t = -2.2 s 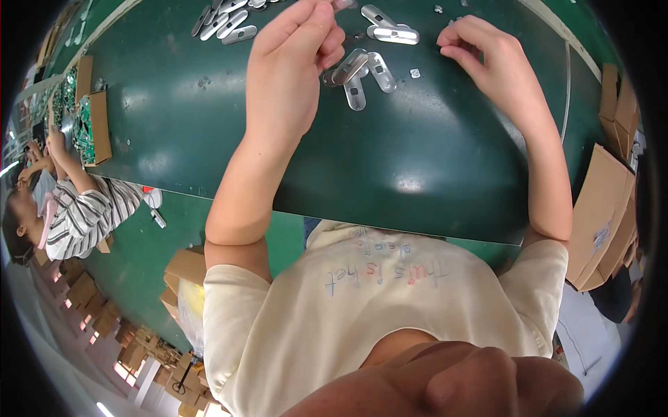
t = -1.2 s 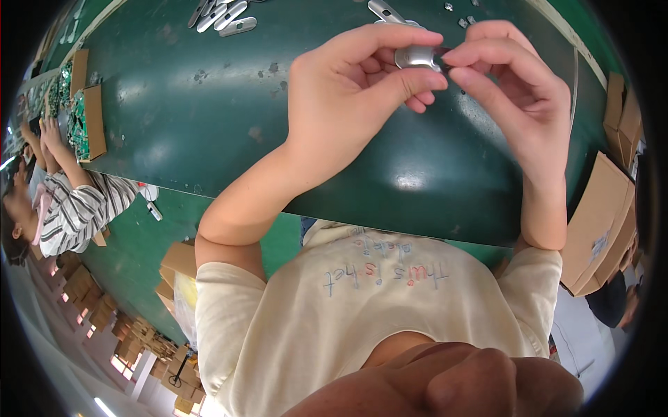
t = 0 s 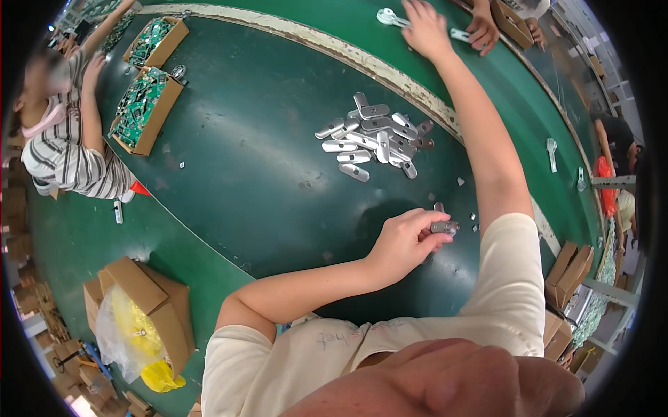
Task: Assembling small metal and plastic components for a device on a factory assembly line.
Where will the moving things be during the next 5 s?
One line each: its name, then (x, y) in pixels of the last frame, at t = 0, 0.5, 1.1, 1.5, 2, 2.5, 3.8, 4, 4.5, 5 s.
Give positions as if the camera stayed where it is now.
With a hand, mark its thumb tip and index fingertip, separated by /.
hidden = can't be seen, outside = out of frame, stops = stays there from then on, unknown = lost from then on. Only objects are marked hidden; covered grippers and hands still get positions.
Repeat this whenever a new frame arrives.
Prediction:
silver oval cover plate: (444, 227) (442, 232) (459, 276) (468, 282) hidden hidden hidden hidden hidden hidden
silver oval cover plate: (438, 227) (438, 227) (438, 227) (438, 227) (438, 227) (438, 227) (438, 227) (438, 227) (443, 197) (476, 245)
pale green fan housing: (395, 19) (497, 134) (506, 275) (496, 294) (481, 297) (482, 302) (463, 268) hidden hidden hidden
left hand: (444, 238)/(446, 219) (438, 246)/(445, 228) (454, 285)/(466, 266) (464, 292)/(476, 273) (462, 300)/(477, 281) (466, 306)/(479, 286) (442, 278)/(444, 243) (416, 219)/(427, 208) (430, 205)/(438, 194) (471, 248)/(478, 232)
right hand: (411, 24)/(410, 3) (523, 139)/(514, 86) (528, 284)/(523, 267) (499, 303)/(510, 286) (480, 307)/(494, 285) (482, 312)/(496, 290) (475, 262)/(479, 251) (544, 165)/(540, 170) (471, 223)/(474, 216) (484, 254)/(485, 245)

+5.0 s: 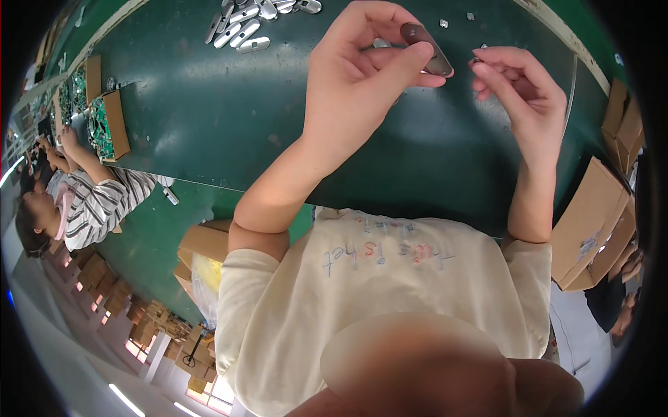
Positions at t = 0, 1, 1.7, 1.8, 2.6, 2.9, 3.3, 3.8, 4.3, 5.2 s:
silver oval cover plate: (427, 49) (446, 70) (440, 55) (428, 50) (395, 31) (454, 76) hidden hidden hidden hidden
pale green fan housing: hidden hidden hidden hidden outside (530, 80) (488, 111) (483, 105) (470, 105) hidden
small silver button: (477, 62) (451, 71) (436, 53) (435, 52) (406, 31) (459, 76) hidden hidden hidden hidden
left hand: (429, 57)/(427, 28) (433, 75)/(433, 59) (433, 70)/(433, 42) (424, 65)/(422, 36) (399, 50)/(387, 22) (446, 97)/(445, 58) (446, 117)/(455, 78) (444, 117)/(451, 78) (446, 114)/(447, 73) (412, 77)/(417, 63)
right hand: (482, 69)/(477, 55) (464, 88)/(463, 64) (453, 57)/(443, 34) (447, 40)/(432, 17) unknown

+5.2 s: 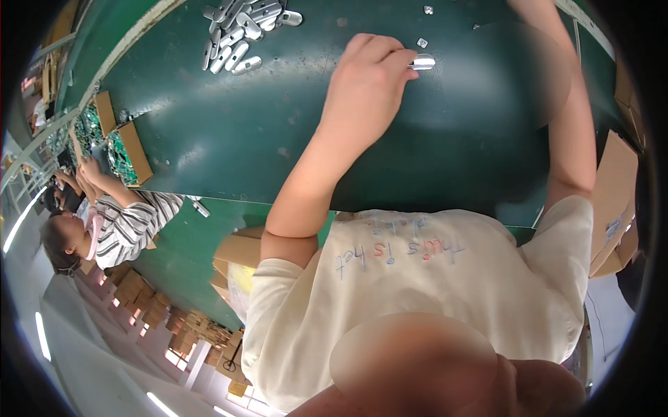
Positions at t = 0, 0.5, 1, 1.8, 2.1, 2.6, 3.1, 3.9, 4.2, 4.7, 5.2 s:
silver oval cover plate: (420, 63) (414, 37) (434, 78) (444, 81) (470, 83) (415, 43) (419, 51) hidden hidden hidden hidden
pale green fan housing: hidden hidden hidden hidden hidden hidden hidden (484, 108) (481, 109) (452, 71) hidden
small silver button: hidden (426, 35) (437, 58) (453, 75) (472, 79) (419, 42) (425, 52) hidden hidden hidden hidden
left hand: (409, 70)/(410, 55) (405, 52)/(409, 51) (411, 78)/(433, 53) (442, 86)/(445, 63) (462, 96)/(462, 71) (416, 61)/(406, 29) (422, 70)/(415, 39) (447, 117)/(455, 80) (451, 111)/(459, 79) (417, 73)/(410, 51) (381, 50)/(355, 38)
right hand: outside (436, 39)/(434, 32) (450, 64)/(445, 52) (468, 76)/(464, 60) (486, 83)/(480, 62) unknown

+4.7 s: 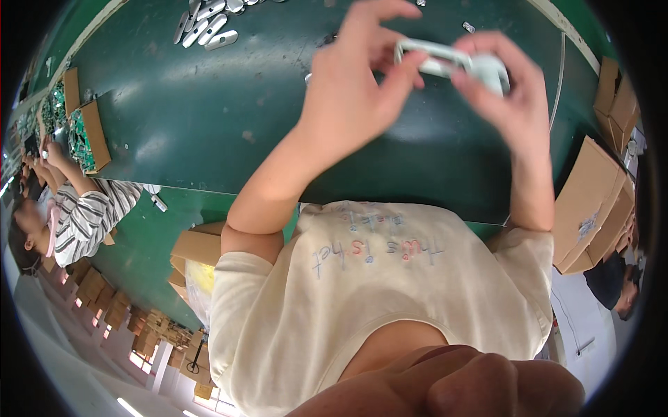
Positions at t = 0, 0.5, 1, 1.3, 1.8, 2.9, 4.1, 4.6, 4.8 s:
silver oval cover plate: (372, 33) (367, 33) (408, 26) (444, 44) (471, 97) (439, 61) (441, 55) (461, 89) hidden
pale green fan housing: hidden hidden hidden hidden hidden hidden hidden (540, 136) (521, 138)
small silver button: (434, 6) (434, 6) (464, 24) (487, 40) (480, 102) hidden (431, 51) hidden hidden
left hand: (416, 59)/(413, 36) (375, 37)/(350, 20) (398, 19)/(396, 13) (435, 48)/(439, 26) (462, 107)/(467, 78) (430, 72)/(433, 46) (433, 68)/(434, 38) (465, 109)/(470, 68) (469, 128)/(484, 89)
right hand: (461, 82)/(458, 58) outside (451, 13)/(449, 1) (493, 56)/(490, 38) (493, 127)/(503, 113) (471, 90)/(477, 77) outside (521, 143)/(540, 106) (512, 146)/(531, 115)

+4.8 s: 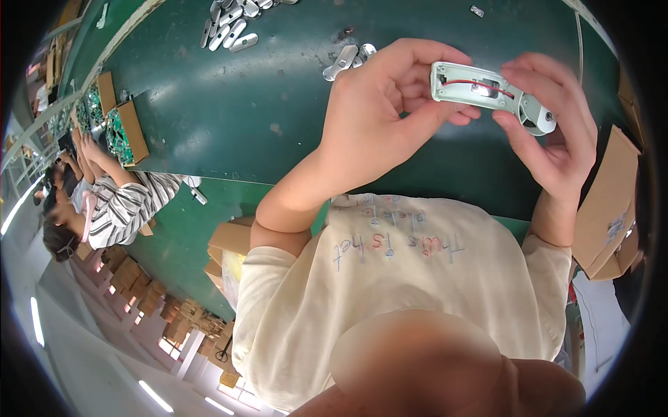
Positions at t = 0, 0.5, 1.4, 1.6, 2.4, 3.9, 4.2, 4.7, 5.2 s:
silver oval cover plate: (343, 59) (343, 59) (343, 59) (331, 57) (367, 38) (430, 71) (404, 70) (406, 57) (428, 54)
small silver button: outside outside outside outside outside (441, 60) (453, 47) (403, 48) hidden
left hand: (450, 97)/(457, 56) (455, 103)/(460, 67) (318, 40)/(320, 37) (339, 58)/(323, 48) (359, 45)/(376, 35) (433, 84)/(428, 56) (406, 59)/(402, 47) (411, 68)/(406, 46) (428, 72)/(425, 43)

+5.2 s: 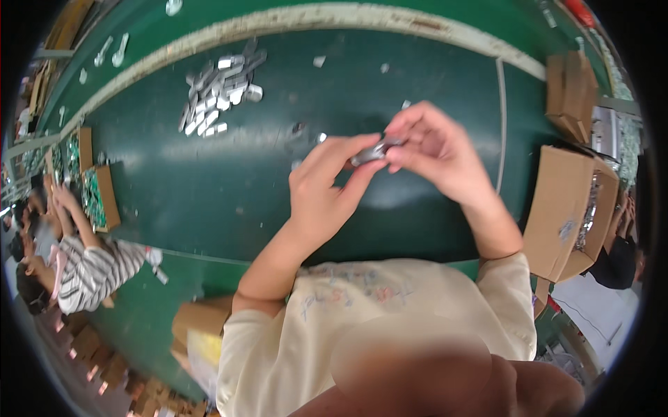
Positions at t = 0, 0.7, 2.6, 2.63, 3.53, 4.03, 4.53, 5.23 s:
silver oval cover plate: (376, 152) (359, 143) (355, 198) (355, 198) hidden hidden hidden hidden
silver oval cover plate: hidden hidden (290, 186) (290, 186) (290, 186) hidden hidden (375, 152)
pale green fan housing: hidden outside (398, 200) (395, 200) (392, 207) hidden hidden hidden
small silver button: (406, 104) (406, 104) (406, 104) (406, 104) (406, 104) (406, 104) (406, 104) (417, 143)
left hand: (376, 162)/(373, 139) (364, 151)/(360, 130) (366, 212)/(372, 180) (365, 213)/(372, 181) (367, 211)/(368, 189) (328, 160)/(297, 111) (325, 144)/(314, 129) (365, 156)/(366, 141)
right hand: (395, 153)/(393, 131) outside (410, 208)/(411, 183) (407, 208)/(407, 184) (404, 222)/(403, 186) (391, 94)/(389, 79) (405, 52)/(405, 50) (426, 148)/(411, 133)

